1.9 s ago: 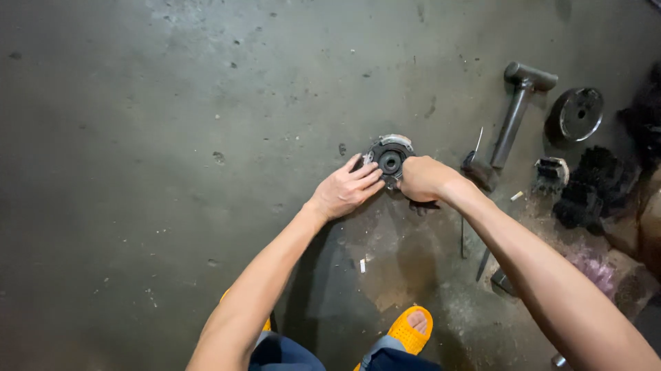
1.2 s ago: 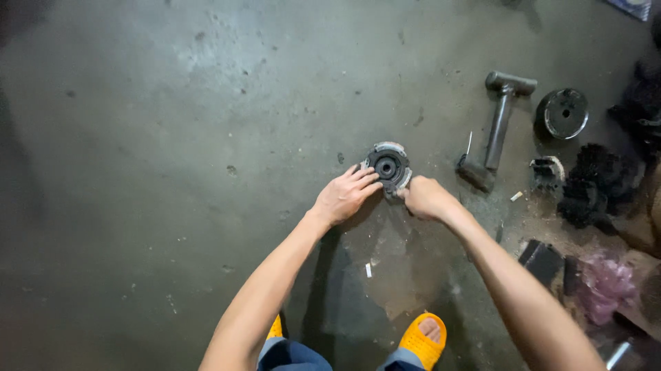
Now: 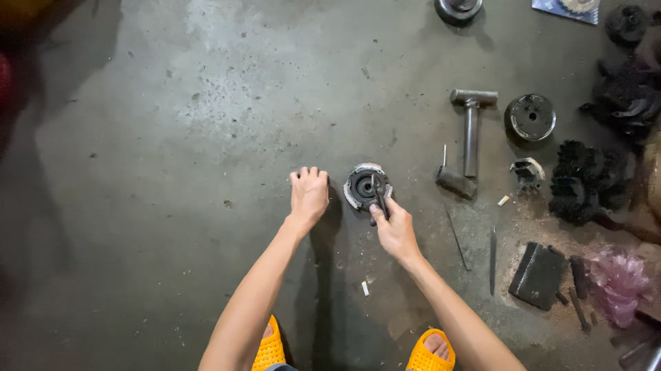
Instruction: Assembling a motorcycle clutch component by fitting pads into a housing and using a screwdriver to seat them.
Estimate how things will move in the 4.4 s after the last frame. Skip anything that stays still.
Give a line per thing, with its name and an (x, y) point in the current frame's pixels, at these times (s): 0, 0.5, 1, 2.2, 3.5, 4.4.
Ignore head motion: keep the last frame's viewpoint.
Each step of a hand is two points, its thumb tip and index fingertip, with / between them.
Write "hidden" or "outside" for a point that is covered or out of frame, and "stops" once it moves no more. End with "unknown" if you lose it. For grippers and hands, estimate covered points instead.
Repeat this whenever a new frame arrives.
round metal clutch assembly: (367, 188) (367, 188) (367, 188) (378, 183) (375, 176) (378, 175)
metal pliers: (380, 200) (351, 207) (351, 193) (426, 205) (391, 224) (389, 214)
left hand: (323, 185)/(323, 182) (323, 174)/(323, 166) (341, 183)/(342, 180) (375, 216)/(392, 165) (375, 186)/(362, 190) (377, 189)/(367, 192)
right hand: (371, 207)/(371, 218) (355, 204)/(356, 220) (353, 196)/(356, 217) (425, 208)/(417, 219) (390, 232)/(388, 249) (382, 219)/(384, 235)

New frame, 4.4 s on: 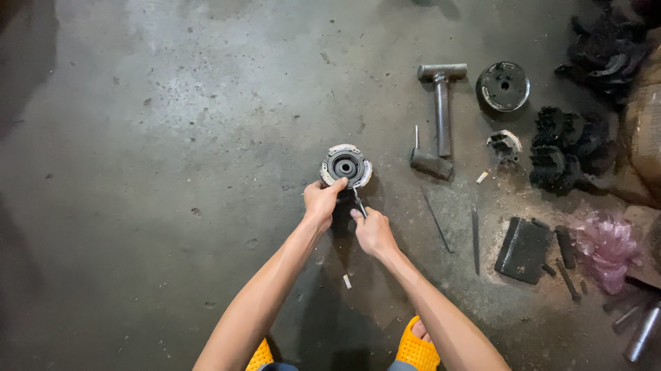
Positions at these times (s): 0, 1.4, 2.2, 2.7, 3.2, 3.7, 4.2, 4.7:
round metal clutch assembly: (346, 167) (346, 170) (346, 170) (348, 169) (347, 171) (346, 176) (364, 170) (352, 173)
metal pliers: (360, 206) (362, 208) (362, 209) (363, 210) (364, 209) (371, 224) (389, 202) (385, 202)
left hand: (347, 181)/(338, 185) (276, 195)/(267, 194) (332, 187)/(330, 187) (349, 183)/(346, 183) (348, 199)/(350, 184) (346, 197)/(348, 190) stops
right hand: (354, 212)/(358, 227) (356, 215)/(360, 228) (358, 214)/(362, 226) (360, 215)/(362, 225) (361, 214)/(365, 226) (374, 215)/(371, 229) (387, 192)/(388, 203) (385, 190)/(388, 199)

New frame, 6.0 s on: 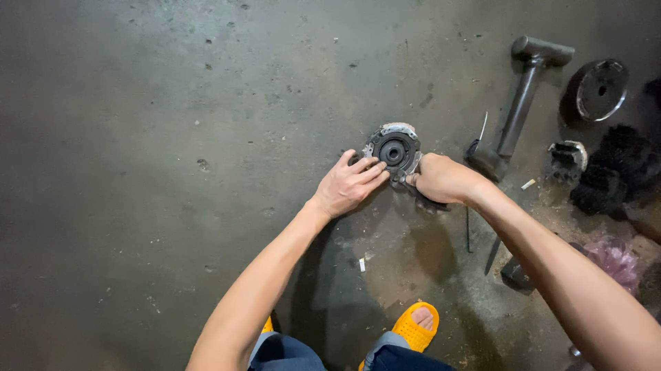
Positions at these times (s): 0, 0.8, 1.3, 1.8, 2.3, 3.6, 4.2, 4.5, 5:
metal pliers: (415, 190) (412, 199) (415, 194) (416, 190) (412, 189) (421, 174) (376, 165) (379, 168) (382, 174)
left hand: (376, 175)/(386, 172) (380, 176)/(385, 173) (381, 175)/(385, 172) (377, 175)/(385, 173) (376, 173)/(384, 172) (318, 142)/(321, 133) (365, 148)/(361, 141) (371, 158)/(371, 156) (376, 158)/(375, 158)
right hand: (411, 179)/(420, 190) (413, 186)/(416, 200) (409, 183)/(414, 196) (399, 190)/(416, 191) (404, 175)/(419, 200) (404, 179)/(402, 179) (381, 173)/(371, 193) (380, 179)/(378, 197) (386, 176)/(378, 198)

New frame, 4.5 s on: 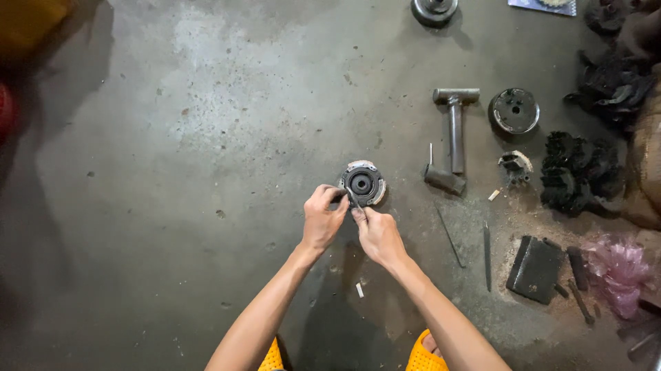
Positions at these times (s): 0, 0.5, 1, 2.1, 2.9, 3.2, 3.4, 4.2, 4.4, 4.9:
metal pliers: (356, 204) (359, 207) (434, 205) (383, 217) (380, 216) (380, 214) (380, 216) stops
left hand: (346, 195)/(345, 194) (350, 195)/(348, 194) (372, 210)/(343, 168) (358, 207)/(354, 166) (356, 206)/(353, 168) (353, 195)/(343, 159) (291, 187)/(288, 183) (339, 193)/(339, 188) (358, 196)/(358, 192) (367, 197)/(361, 196)
right hand: (357, 212)/(362, 229) (360, 208)/(362, 229) (421, 209)/(416, 214) (381, 223)/(381, 234) (376, 224)/(381, 232) stops

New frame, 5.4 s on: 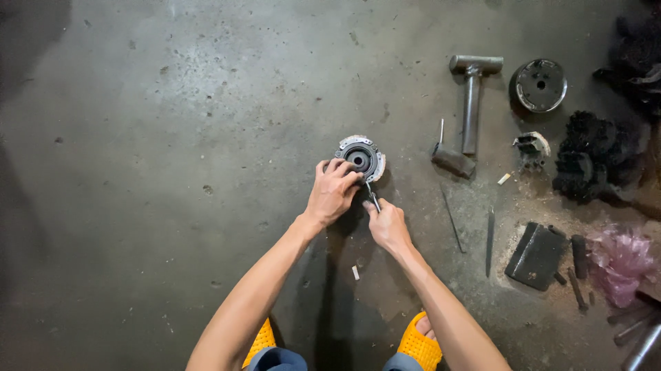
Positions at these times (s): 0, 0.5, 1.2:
metal pliers: (374, 200) (395, 210) (394, 201)
right hand: (370, 205)/(373, 215) (387, 200)/(392, 210) (388, 187)/(401, 195)

